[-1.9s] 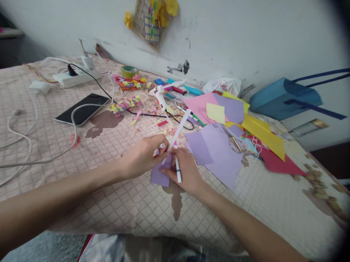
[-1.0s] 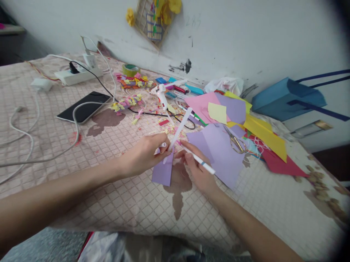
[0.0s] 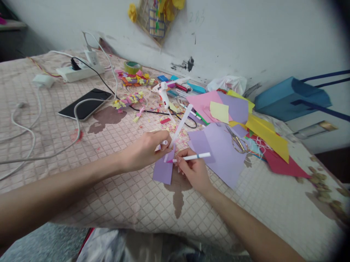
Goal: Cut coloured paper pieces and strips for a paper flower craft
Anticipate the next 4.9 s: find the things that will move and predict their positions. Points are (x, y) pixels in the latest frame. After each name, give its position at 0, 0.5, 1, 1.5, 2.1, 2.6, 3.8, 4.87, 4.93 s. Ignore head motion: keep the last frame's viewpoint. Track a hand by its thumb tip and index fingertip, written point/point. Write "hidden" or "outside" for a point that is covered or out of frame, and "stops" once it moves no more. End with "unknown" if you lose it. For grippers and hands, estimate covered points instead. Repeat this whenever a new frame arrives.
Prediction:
white marker with pink tip: (189, 158) (190, 158) (180, 164) (180, 164) (200, 160) (189, 160) (187, 156) (178, 135) (177, 135)
right hand: (178, 158)/(177, 161) (180, 157)/(178, 160) (168, 168)/(169, 151) (168, 168)/(169, 152) (187, 154)/(180, 151) (177, 159)/(179, 162) (175, 157)/(177, 159) (168, 150)/(168, 152) (168, 150)/(170, 152)

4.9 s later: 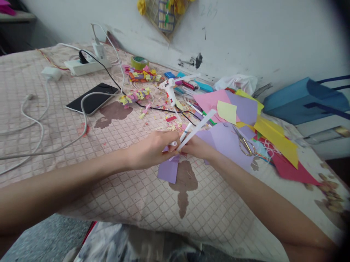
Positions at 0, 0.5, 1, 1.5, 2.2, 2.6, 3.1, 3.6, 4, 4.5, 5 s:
white marker with pink tip: (185, 134) (177, 127) (166, 126) (196, 132) (195, 165) (194, 165) (188, 177) (187, 166) (183, 164) (183, 167) (183, 167)
translucent hot glue stick: (192, 134) (193, 134) (192, 133) (191, 133) (189, 132) (189, 131) (189, 130) (188, 129) (186, 118) (192, 135) (192, 136)
white marker cap: (172, 145) (172, 145) (173, 145) (172, 144) (171, 143) (171, 142) (171, 142) (171, 142) (169, 135) (173, 147) (173, 147)
left hand: (176, 150)/(173, 152) (175, 150)/(175, 152) (174, 148)/(172, 153) (175, 149)/(172, 151) (176, 148)/(171, 150) (176, 148)/(170, 149) (176, 148)/(170, 149) (175, 148)/(170, 149) (177, 145)/(169, 145) (179, 153)/(173, 155) (178, 154)/(172, 155)
right hand: (174, 149)/(176, 151) (171, 150)/(176, 152) (169, 143)/(172, 142) (182, 137)/(183, 140) (181, 163)/(180, 166) (180, 164)/(178, 165) (177, 170)/(174, 172) (175, 166)/(176, 149) (171, 170)/(174, 150) (170, 170)/(174, 153) (170, 171)/(174, 153)

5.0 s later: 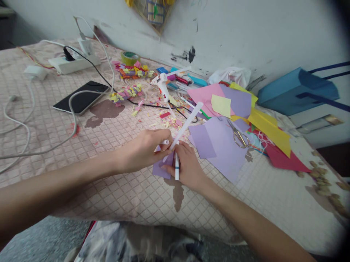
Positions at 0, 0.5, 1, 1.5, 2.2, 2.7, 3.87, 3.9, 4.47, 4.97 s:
white marker with pink tip: (177, 162) (193, 161) (191, 158) (190, 160) (188, 161) (188, 158) (175, 132) (174, 131) (162, 126) (178, 126)
right hand: (164, 167)/(167, 149) (184, 155)/(179, 140) (175, 160)/(176, 161) (177, 161)/(175, 164) (174, 161)/(174, 165) (176, 159)/(176, 163) (166, 151)/(169, 154) (165, 151)/(169, 154) (163, 152)/(168, 153) (168, 138)/(170, 140)

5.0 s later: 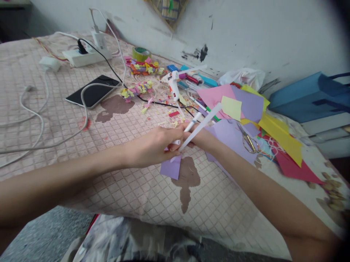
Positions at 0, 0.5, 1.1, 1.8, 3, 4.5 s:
white marker with pink tip: (190, 127) (201, 172) (198, 170) (194, 181) (188, 167) (186, 168)
right hand: (178, 138)/(180, 140) (187, 169)/(184, 169) (184, 167)/(181, 168) (181, 175)/(176, 173) (175, 170)/(178, 150) (173, 173)/(175, 155)

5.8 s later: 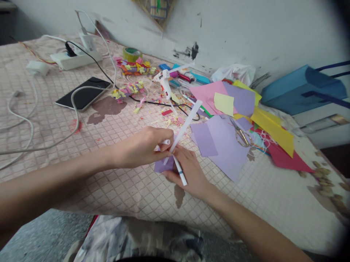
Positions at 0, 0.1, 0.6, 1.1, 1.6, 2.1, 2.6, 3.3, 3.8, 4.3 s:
white marker with pink tip: (179, 169) (181, 167) (192, 157) (189, 161) (188, 160) (188, 155) (185, 145) (166, 126) (161, 126) (161, 126)
translucent hot glue stick: (183, 131) (184, 132) (185, 133) (185, 132) (185, 132) (186, 133) (186, 133) (189, 135) stops
left hand: (169, 151)/(165, 152) (169, 152)/(166, 152) (167, 152)/(163, 153) (166, 153)/(163, 153) (167, 153)/(162, 154) (167, 153)/(165, 154) (168, 154)/(163, 154) (167, 153)/(172, 154) (167, 153)/(172, 155) (169, 152)/(175, 154)
right hand: (164, 174)/(166, 152) (169, 169)/(169, 149) (180, 161)/(181, 163) (177, 164)/(177, 165) (177, 164)/(177, 165) (178, 158)/(179, 160) (173, 153)/(174, 155) (163, 153)/(165, 155) (161, 154)/(166, 155) (160, 153)/(165, 155)

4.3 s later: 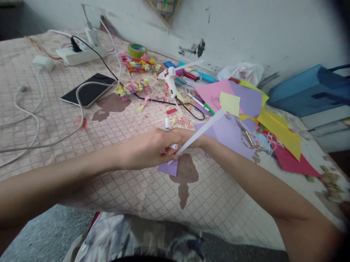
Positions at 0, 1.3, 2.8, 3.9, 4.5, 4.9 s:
white marker with pink tip: (167, 125) (197, 170) (189, 184) (206, 177) (192, 144) (192, 145)
translucent hot glue stick: (197, 135) (193, 130) (191, 129) (189, 130) (176, 129) (174, 128)
white marker cap: (174, 147) (173, 142) (172, 141) (171, 141) (164, 137) (162, 136)
left hand: (175, 153)/(181, 154) (173, 152)/(171, 153) (173, 150)/(169, 151) (173, 151)/(168, 151) (175, 148)/(163, 146) (175, 147)/(161, 143)
right hand: (165, 153)/(170, 155) (184, 171)/(183, 171) (179, 179)/(173, 176) (193, 165)/(187, 156) (185, 148)/(181, 132) (186, 148)/(180, 136)

